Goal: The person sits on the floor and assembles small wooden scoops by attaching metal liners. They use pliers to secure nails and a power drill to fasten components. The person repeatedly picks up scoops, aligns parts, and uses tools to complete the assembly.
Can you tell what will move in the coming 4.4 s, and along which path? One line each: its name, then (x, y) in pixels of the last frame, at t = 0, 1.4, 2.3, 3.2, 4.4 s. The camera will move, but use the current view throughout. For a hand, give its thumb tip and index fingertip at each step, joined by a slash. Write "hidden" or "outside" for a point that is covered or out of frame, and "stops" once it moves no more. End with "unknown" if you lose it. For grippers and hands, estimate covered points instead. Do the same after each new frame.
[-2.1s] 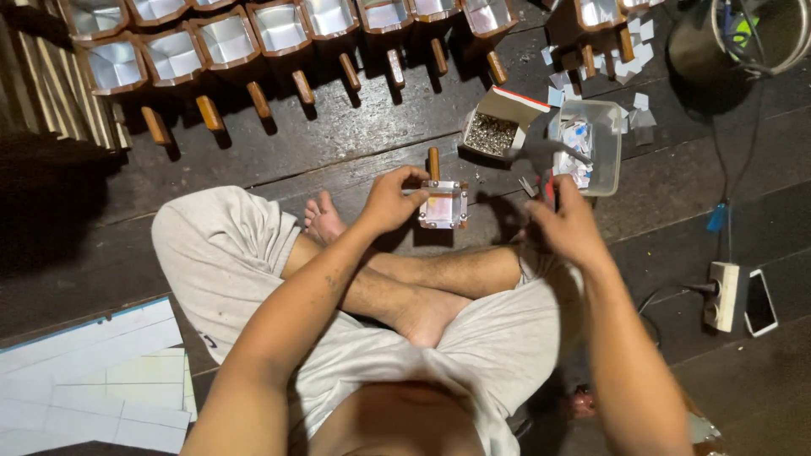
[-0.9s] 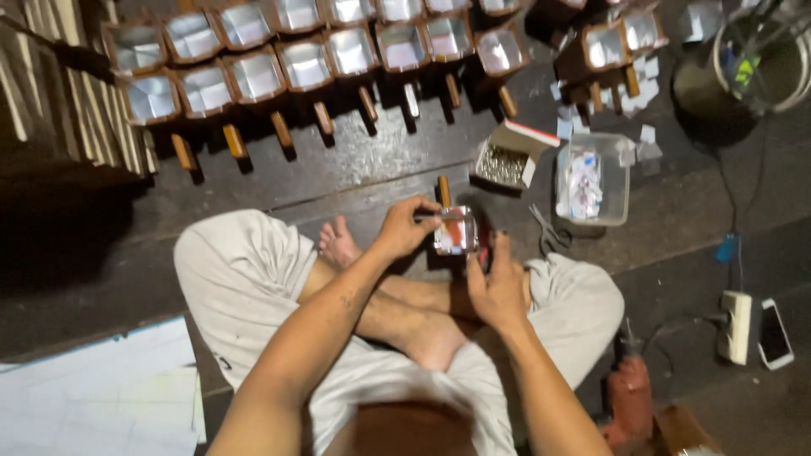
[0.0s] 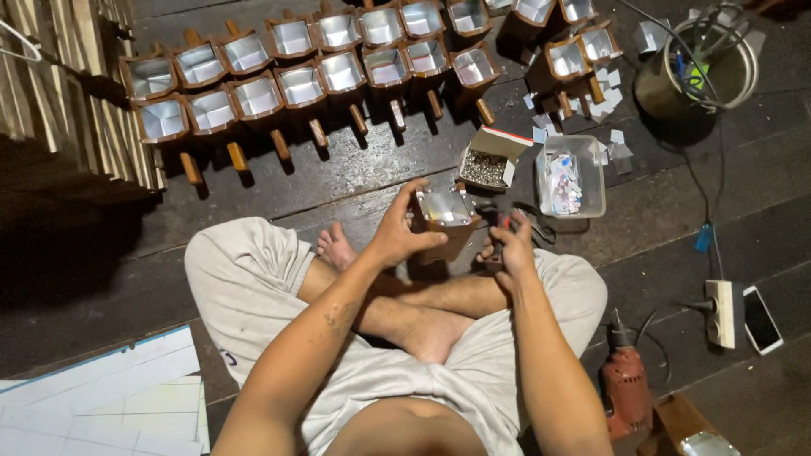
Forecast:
claw hammer with red and black handle: (502, 231) (454, 245) stops
wooden scoop with metal liner: (445, 218) (774, 386) hidden hidden hidden
wooden scoop with metal liner: (342, 73) (342, 73) (344, 71) (414, 198) (414, 212)
small white metal strip: hidden hidden hidden (563, 173) (418, 199)
left hand: (443, 243)/(425, 184) (468, 248)/(459, 198) (347, 122)/(344, 87) (401, 226)/(408, 217) (409, 200)/(412, 195)
right hand: (493, 227)/(512, 214) (751, 376)/outside unknown

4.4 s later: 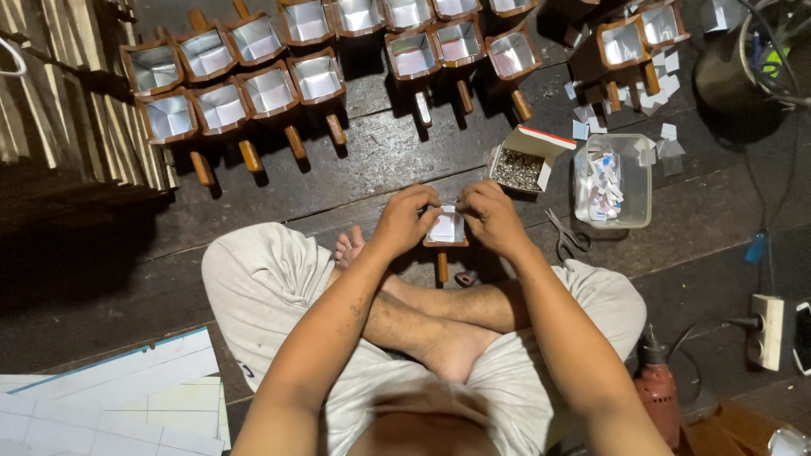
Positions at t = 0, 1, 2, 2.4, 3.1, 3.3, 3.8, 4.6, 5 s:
wooden scoop with metal liner: (444, 228) (440, 232) (444, 231) (448, 229) (449, 231) (447, 232) (437, 226) (427, 224) (428, 225)
red power drill: (655, 393) (655, 393) (655, 393) (655, 393) (654, 399) (727, 415) (626, 242) (531, 212) (525, 211)
right hand: (461, 208)/(464, 210) (454, 212)/(454, 203) (465, 220)/(474, 195) (670, 373)/(713, 394) (652, 428)/(641, 414) outside/(717, 431) (650, 305)/(704, 227) (553, 256)/(571, 181) (546, 255)/(564, 180)

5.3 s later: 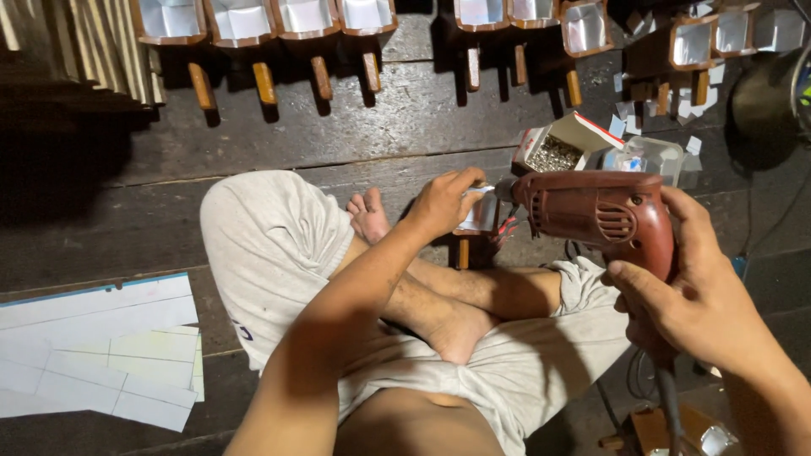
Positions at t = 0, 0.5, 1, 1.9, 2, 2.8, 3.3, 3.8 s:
wooden scoop with metal liner: (475, 212) (475, 211) (474, 214) (477, 213) (477, 213) (489, 210) (499, 207) (501, 206)
red power drill: (598, 218) (584, 227) (592, 259) outside (745, 438) hidden hidden outside
small white metal strip: (480, 189) (480, 188) (477, 189) (479, 192) (481, 193) (496, 190) (506, 188) (508, 187)
left hand: (480, 196)/(480, 181) (477, 195)/(479, 182) (475, 197)/(478, 185) (478, 196)/(475, 185) (478, 195)/(476, 185) (491, 195)/(490, 186) (502, 193)/(499, 185) (504, 191)/(500, 184)
right hand: (621, 268)/(652, 191) (610, 271)/(645, 194) (593, 273)/(624, 192) (728, 430)/(743, 393) (673, 434)/(658, 401) (604, 223)/(616, 212) (549, 156)/(542, 149) (531, 184)/(529, 166)

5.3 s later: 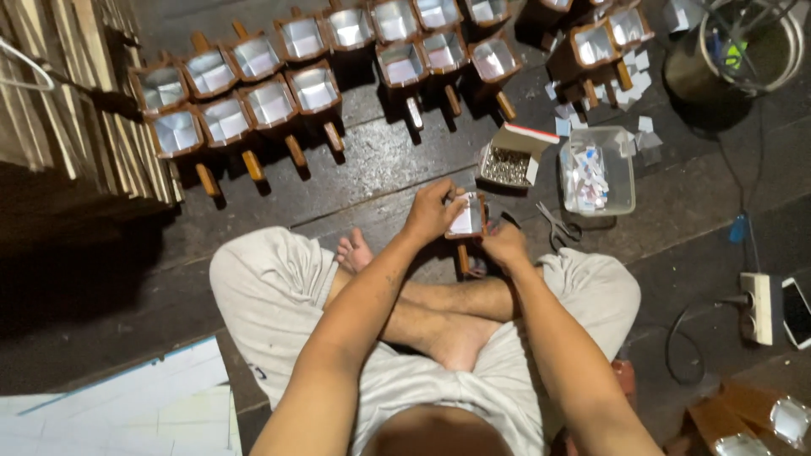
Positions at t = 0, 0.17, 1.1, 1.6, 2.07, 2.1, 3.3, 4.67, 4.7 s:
claw hammer with red and black handle: (492, 234) (510, 232) (496, 208) (483, 210) (528, 219) (525, 221) (525, 231) stops
red power drill: (621, 380) (621, 380) (621, 380) (621, 380) (621, 380) (621, 380) hidden (471, 181) (471, 181)
right hand: (476, 233)/(486, 238) (506, 233)/(504, 234) (498, 240)/(504, 206) (494, 244)/(500, 207) (522, 231)/(519, 217) (527, 229)/(526, 217) unknown

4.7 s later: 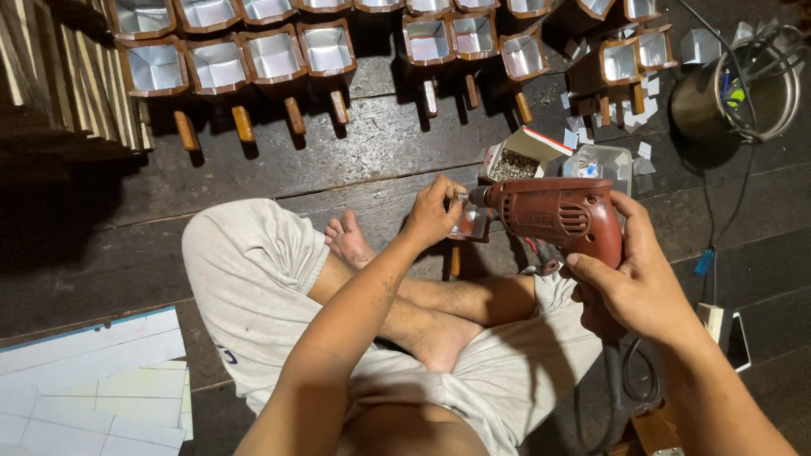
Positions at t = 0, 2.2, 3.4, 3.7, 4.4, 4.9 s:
red power drill: (560, 218) (627, 397) (594, 412) stops
right hand: (578, 259)/(607, 196) (616, 388)/(621, 361) (512, 169)/(511, 164) (524, 158)/(530, 155) (474, 200)/(477, 193) (471, 197)/(470, 192)

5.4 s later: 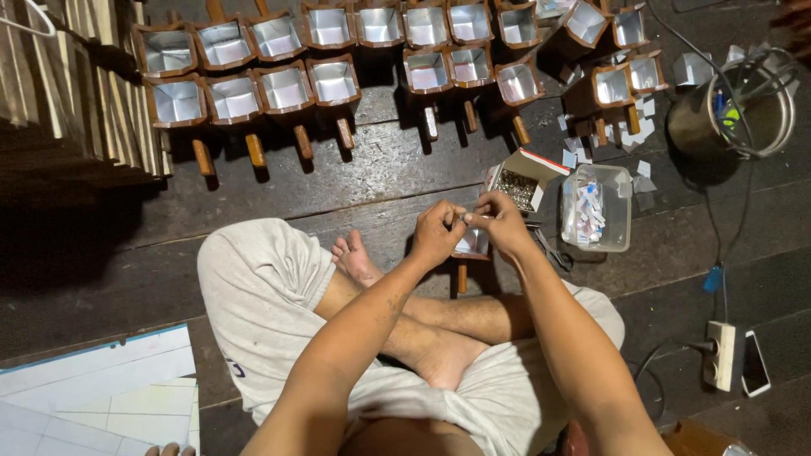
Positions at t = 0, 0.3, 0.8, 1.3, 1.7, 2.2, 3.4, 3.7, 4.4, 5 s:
claw hammer with red and black handle: hidden hidden (545, 249) (493, 245) (506, 240) (505, 240) (549, 257) stops
wooden scoop with metal liner: (470, 239) (471, 238) (474, 237) (470, 239) (469, 235) (471, 235) (485, 232) (469, 229) (463, 247) (462, 250)
small white metal strip: hidden (472, 220) (475, 218) (473, 217) (471, 216) (474, 218) (501, 233) (485, 228) (479, 249) hidden
small white metal strip: hidden hidden hidden hidden hidden hidden hidden hidden (505, 225) (466, 230)
left hand: (460, 223)/(447, 226) (463, 224)/(448, 227) (463, 224)/(447, 227) (462, 224)/(447, 228) (461, 223)/(447, 226) (462, 224)/(449, 226) (480, 219)/(498, 193) (455, 218)/(461, 208) (453, 240)/(454, 222) (461, 232)/(468, 225)
right hand: (463, 219)/(471, 207) (484, 217)/(494, 213) (528, 268)/(543, 248) (486, 268)/(498, 241) (492, 269)/(500, 247) (493, 268)/(507, 243) (581, 222)/(587, 214) (575, 217)/(577, 211) (519, 226)/(522, 215) (472, 231)/(473, 218)

